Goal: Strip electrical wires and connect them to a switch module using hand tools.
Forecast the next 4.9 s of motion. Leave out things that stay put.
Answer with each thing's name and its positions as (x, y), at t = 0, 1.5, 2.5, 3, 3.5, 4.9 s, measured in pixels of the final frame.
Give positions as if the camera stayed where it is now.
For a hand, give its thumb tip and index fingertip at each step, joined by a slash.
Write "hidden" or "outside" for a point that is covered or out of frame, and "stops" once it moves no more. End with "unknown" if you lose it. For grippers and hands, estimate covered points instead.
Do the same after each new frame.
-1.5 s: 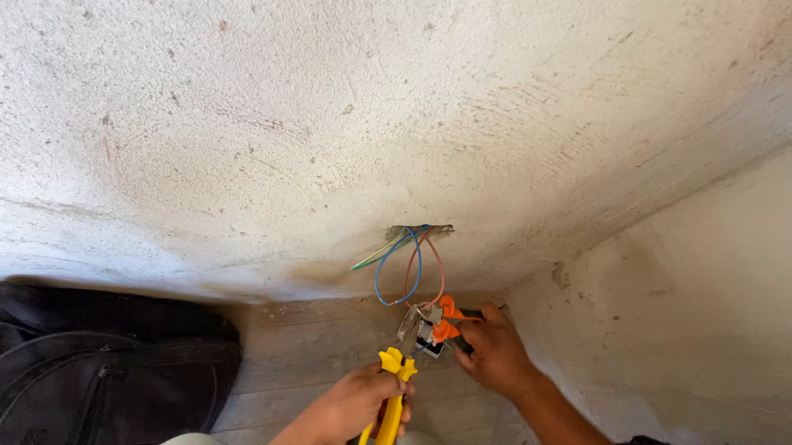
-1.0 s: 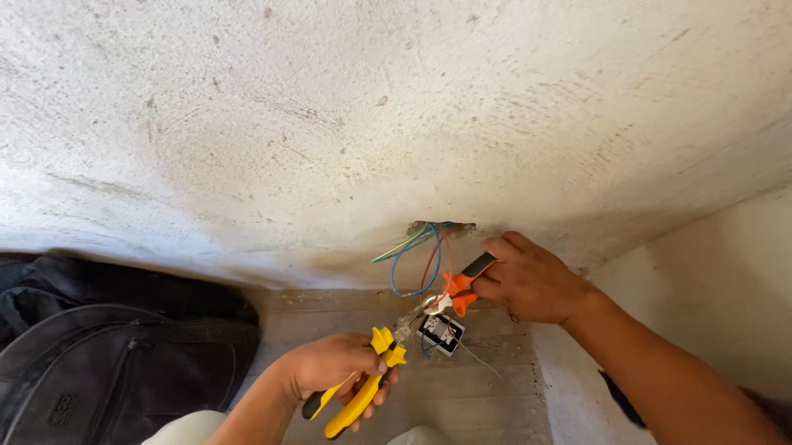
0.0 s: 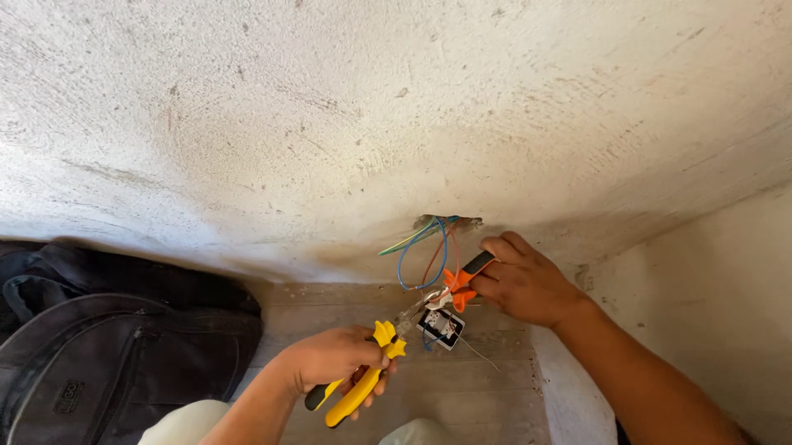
yellow-handled pliers: (382, 349) (417, 360) (420, 356) (419, 347) (420, 346) (412, 338)
orange-handled cutters: (460, 287) (455, 328) (448, 325) (439, 314) (438, 303) (478, 262)
pair of red wires: (439, 260) (455, 264) (447, 261) (441, 254) stops
left hand: (378, 366)/(391, 372) (413, 377)/(430, 374) (423, 373)/(434, 374) (426, 355)/(436, 359) (423, 356)/(444, 356) (415, 351)/(424, 361)
right hand: (481, 286)/(477, 284) (442, 358)/(442, 345) (439, 358)/(439, 334) (424, 339)/(424, 314) (447, 347)/(420, 318) (461, 298)/(458, 290)

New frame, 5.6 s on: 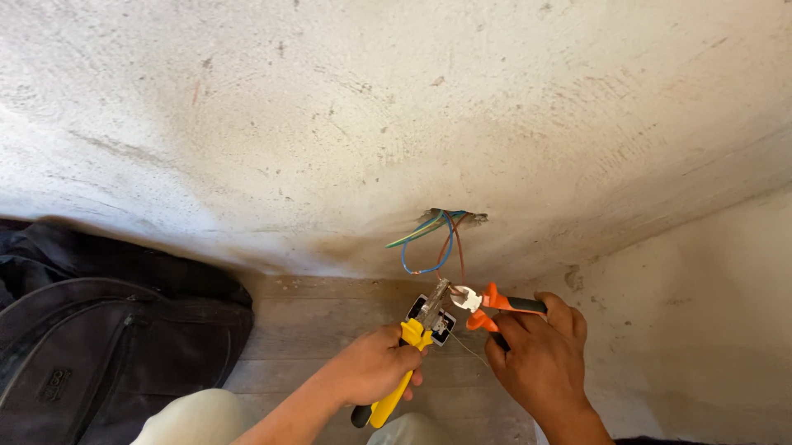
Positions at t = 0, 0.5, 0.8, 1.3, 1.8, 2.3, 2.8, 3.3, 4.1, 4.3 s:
yellow-handled pliers: (412, 342) (412, 344) (414, 343) (414, 344) (413, 344) (414, 346) (416, 348) (424, 355) stops
orange-handled cutters: (493, 309) (494, 313) (497, 315) (495, 315) (494, 316) (493, 317) (489, 319) (463, 332) (452, 338) (452, 335)
pair of red wires: (452, 256) (451, 258) (453, 257) (451, 257) (451, 256) (450, 258) (449, 257) (445, 258) (436, 259) (436, 257)
left hand: (413, 359)/(423, 362) (412, 362)/(424, 367) (413, 362)/(424, 364) (414, 362)/(425, 365) (413, 362)/(423, 367) (415, 362)/(420, 371) (420, 363)/(428, 367) (425, 373)/(439, 371) (428, 369)/(427, 355) (427, 367)/(423, 352)
right hand: (495, 337)/(496, 320) (501, 335)/(496, 312) (505, 337)/(501, 317) (503, 335)/(499, 316) (500, 335)/(498, 316) (498, 338)/(499, 320) (488, 342)/(485, 323) (452, 363)/(447, 365) stops

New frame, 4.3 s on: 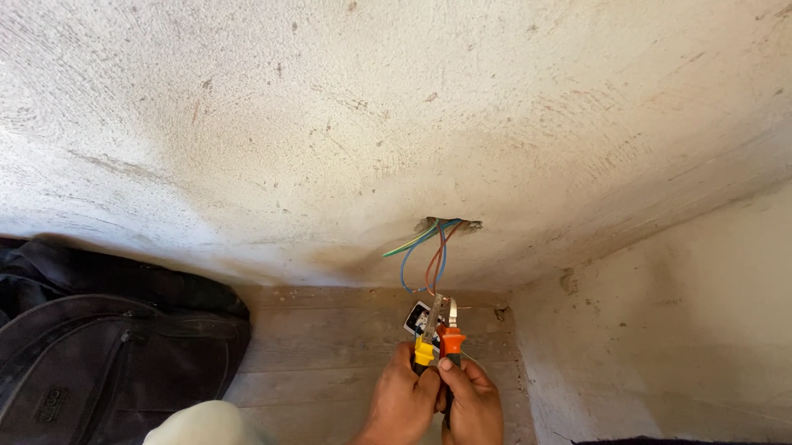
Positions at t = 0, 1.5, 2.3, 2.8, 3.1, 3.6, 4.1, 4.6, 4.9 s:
yellow-handled pliers: (424, 355) (408, 350) (391, 343) (390, 347) (390, 349) (388, 343) (386, 335) stops
orange-handled cutters: (452, 341) (444, 339) (454, 332) (444, 287) (454, 286) (472, 292) (476, 322) (473, 320) (475, 330)
left hand: (427, 372)/(423, 358) (414, 367)/(405, 347) (402, 361)/(393, 343) (392, 369)/(387, 342) (392, 371)/(384, 338) (388, 368)/(377, 329) (384, 356)/(374, 321) stops
right hand: (447, 365)/(441, 372) (438, 366)/(438, 381) (435, 360)/(428, 365) (428, 314)/(428, 306) (430, 302)/(435, 296) (452, 324)/(456, 303) (484, 360)/(495, 360) (494, 354)/(509, 352) (484, 367)/(503, 370)

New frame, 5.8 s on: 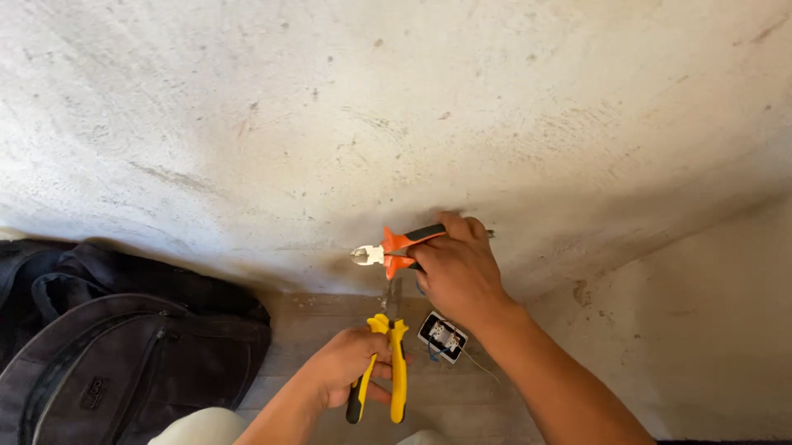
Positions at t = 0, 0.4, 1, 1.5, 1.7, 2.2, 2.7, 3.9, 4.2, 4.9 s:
yellow-handled pliers: (385, 341) (401, 333) (402, 334) (404, 327) (399, 323) (390, 320) (389, 325) (396, 328) (395, 324) (394, 343)
orange-handled cutters: (400, 251) (434, 249) (461, 263) (493, 299) (486, 351) (430, 313) (428, 301) (429, 325) (431, 323) (448, 312)
pair of green-yellow wires: (418, 256) (412, 260) (427, 256) (434, 259) (436, 255) (436, 256) (434, 260) (438, 263) (440, 261) (444, 269)
left hand: (384, 354)/(399, 349) (400, 346)/(418, 344) (410, 348)/(415, 353) (410, 342)/(406, 335) (404, 338)/(401, 333) (390, 338)/(390, 339) (393, 339)/(395, 343) (393, 349)/(386, 328) (394, 343)/(386, 317) (401, 358)/(406, 360)
right hand: (422, 271)/(417, 258) (436, 277)/(432, 261) (455, 286)/(462, 271) (473, 324)/(475, 326) (473, 382)/(471, 370) (414, 334)/(419, 322) (415, 321)/(421, 304) (418, 347)/(416, 359) (417, 351)/(417, 359) (451, 331)/(451, 310)

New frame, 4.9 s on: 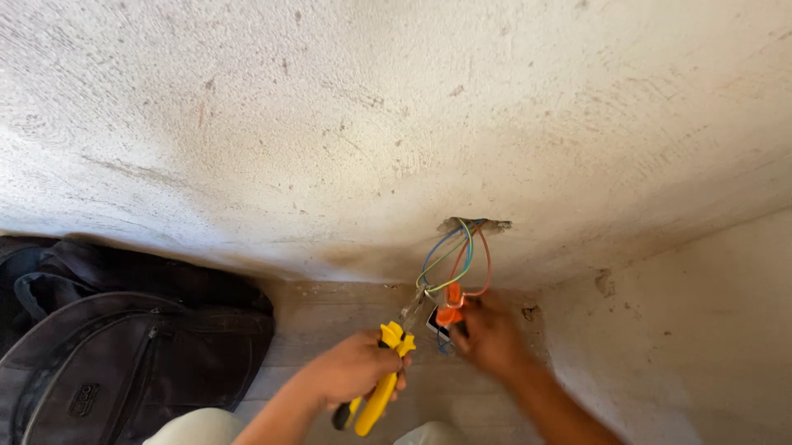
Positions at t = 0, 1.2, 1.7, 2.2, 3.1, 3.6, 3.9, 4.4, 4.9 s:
yellow-handled pliers: (392, 346) (406, 352) (409, 354) (400, 355) (416, 354) (416, 352) (417, 348) (396, 343) (389, 341)
orange-handled cutters: (452, 308) (442, 313) (449, 312) (463, 296) (438, 316) (435, 307) (440, 303) (495, 370) (443, 265)
pair of green-yellow wires: (447, 262) (453, 258) (453, 259) (457, 260) (451, 256) (452, 254) (457, 255) (452, 257) (452, 228)
left hand: (400, 363)/(405, 364) (405, 367)/(419, 367) (419, 365)/(427, 369) (401, 370)/(418, 371) (421, 367)/(434, 365) (422, 362)/(438, 360) (422, 356)/(439, 358) (400, 353)/(411, 352) (392, 352)/(404, 354)
right hand: (455, 329)/(455, 306) (435, 339)/(433, 319) (446, 342)/(441, 320) (471, 314)/(466, 299) (426, 338)/(424, 316) (423, 321)/(418, 309) (412, 339)/(410, 311) (478, 401)/(472, 397) (448, 294)/(437, 277)

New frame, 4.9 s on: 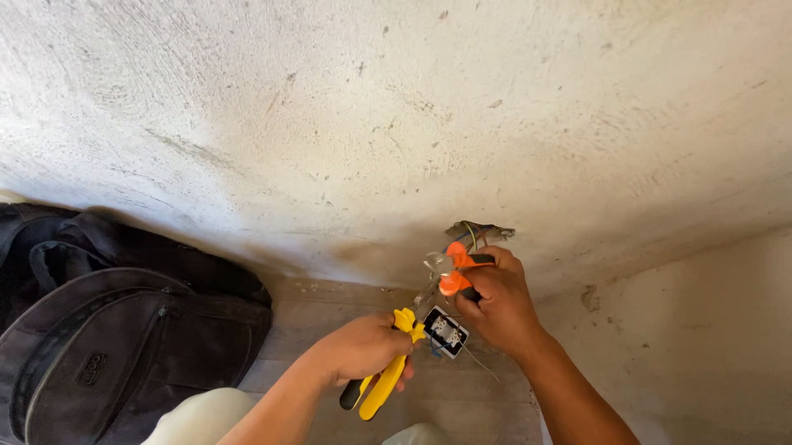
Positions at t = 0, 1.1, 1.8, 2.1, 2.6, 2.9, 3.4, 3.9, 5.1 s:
yellow-handled pliers: (401, 336) (412, 332) (415, 332) (418, 334) (429, 336) (445, 344) (449, 354) stops
orange-handled cutters: (457, 271) (513, 297) (508, 289) (507, 291) (500, 301) (483, 320) (496, 327) (490, 332) (496, 330)
pair of green-yellow wires: (468, 237) (469, 259) (472, 255) (473, 256) (472, 253) (469, 257) (474, 260) stops
left hand: (405, 346)/(414, 349) (416, 342)/(428, 348) (414, 345)/(435, 350) (417, 346)/(437, 353) (430, 347)/(451, 353) (446, 360)/(466, 360) (453, 368)/(468, 369) (452, 372)/(461, 388) (451, 374)/(453, 369)
right hand: (459, 298)/(451, 281) (526, 316)/(525, 300) (529, 302)/(524, 287) (524, 306)/(525, 293) (504, 337)/(503, 314) (475, 356)/(469, 337) (486, 361)/(492, 335) (482, 370)/(483, 357) (489, 367)/(491, 334)

